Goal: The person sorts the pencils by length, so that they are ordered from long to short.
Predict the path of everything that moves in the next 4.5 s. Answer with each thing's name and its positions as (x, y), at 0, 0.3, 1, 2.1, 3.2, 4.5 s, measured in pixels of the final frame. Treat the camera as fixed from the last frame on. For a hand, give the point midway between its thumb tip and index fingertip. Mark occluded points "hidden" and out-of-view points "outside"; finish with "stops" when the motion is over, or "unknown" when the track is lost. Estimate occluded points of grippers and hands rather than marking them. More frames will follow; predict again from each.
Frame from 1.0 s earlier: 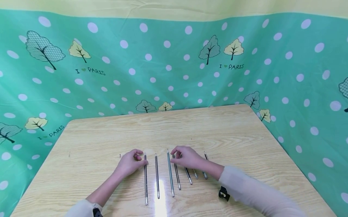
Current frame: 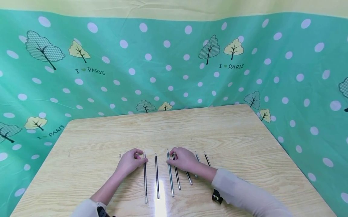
long dark striped pencil: (145, 177) (145, 177) (144, 177) (139, 172) (140, 167) (145, 163)
long teal pencil: (170, 174) (170, 174) (170, 174) (171, 173) (173, 171) (174, 163)
left hand: (141, 158) (141, 158) (142, 158) (140, 152) (139, 149) (140, 145)
right hand: (166, 159) (166, 160) (166, 162) (167, 164) (166, 161) (167, 152)

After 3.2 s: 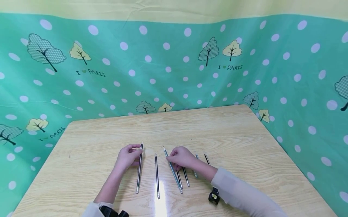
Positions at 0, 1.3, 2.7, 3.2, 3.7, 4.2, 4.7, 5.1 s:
long dark striped pencil: (140, 168) (145, 163) (157, 156) (159, 156) (157, 150) (158, 141) (158, 134) (156, 135)
long teal pencil: (173, 171) (174, 163) (173, 153) (173, 155) (174, 154) (176, 152) (177, 152) (180, 151)
left hand: (139, 149) (140, 145) (152, 138) (154, 137) (152, 132) (153, 124) (151, 119) (151, 120)
right hand: (166, 161) (167, 152) (167, 144) (168, 145) (169, 144) (171, 143) (173, 142) (175, 141)

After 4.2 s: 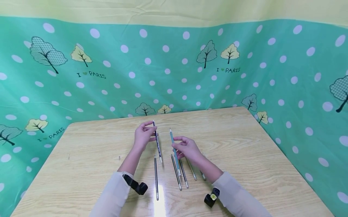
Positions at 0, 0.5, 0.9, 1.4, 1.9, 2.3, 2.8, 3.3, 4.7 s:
long teal pencil: (175, 153) (176, 152) (179, 152) (180, 150) (182, 150) (182, 148) (184, 146) (182, 143) (174, 137)
right hand: (170, 143) (172, 143) (174, 142) (176, 141) (177, 140) (178, 139) (179, 137) (178, 135) (169, 128)

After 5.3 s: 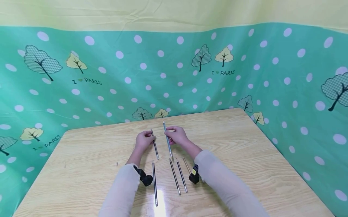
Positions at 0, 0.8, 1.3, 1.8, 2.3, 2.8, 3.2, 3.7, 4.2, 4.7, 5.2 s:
long teal pencil: (167, 139) (163, 139) (162, 140) (160, 140) stops
right hand: (163, 131) (158, 131) (157, 132) (156, 134) (156, 135) (156, 136) (155, 136) (155, 136) (156, 136) (157, 135) (160, 133)

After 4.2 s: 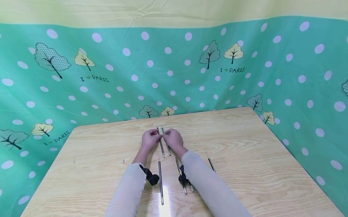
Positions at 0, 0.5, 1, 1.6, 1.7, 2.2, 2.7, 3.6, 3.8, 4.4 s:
left hand: (157, 133) (158, 134) (157, 133) (156, 132) (156, 132) (157, 136) (158, 143) (156, 159) (156, 162) (157, 169)
right hand: (162, 134) (163, 134) (166, 132) (169, 132) (170, 132) (171, 136) (173, 143) (176, 155) (178, 158) (178, 164)

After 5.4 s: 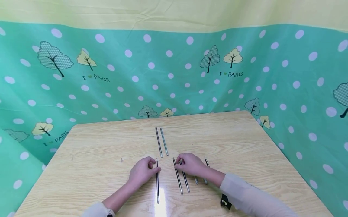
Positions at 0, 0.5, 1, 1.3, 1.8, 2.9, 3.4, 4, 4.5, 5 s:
long black pencil: (158, 181) (152, 180) (151, 179) (153, 176) (155, 173) (155, 171) (156, 170) (156, 168) (159, 165) (163, 163)
medium black striped pencil: (178, 175) (178, 175) (178, 175) (178, 175) (178, 177) (180, 173) (181, 169) (180, 165) (178, 161) (175, 160)
left hand: (155, 168) (152, 166) (152, 167) (152, 164) (153, 159) (153, 157) (154, 155) (153, 154) (155, 149) (158, 148)
right hand: (173, 167) (174, 168) (174, 169) (173, 169) (173, 170) (174, 170) (175, 164) (174, 160) (173, 157) (170, 154)

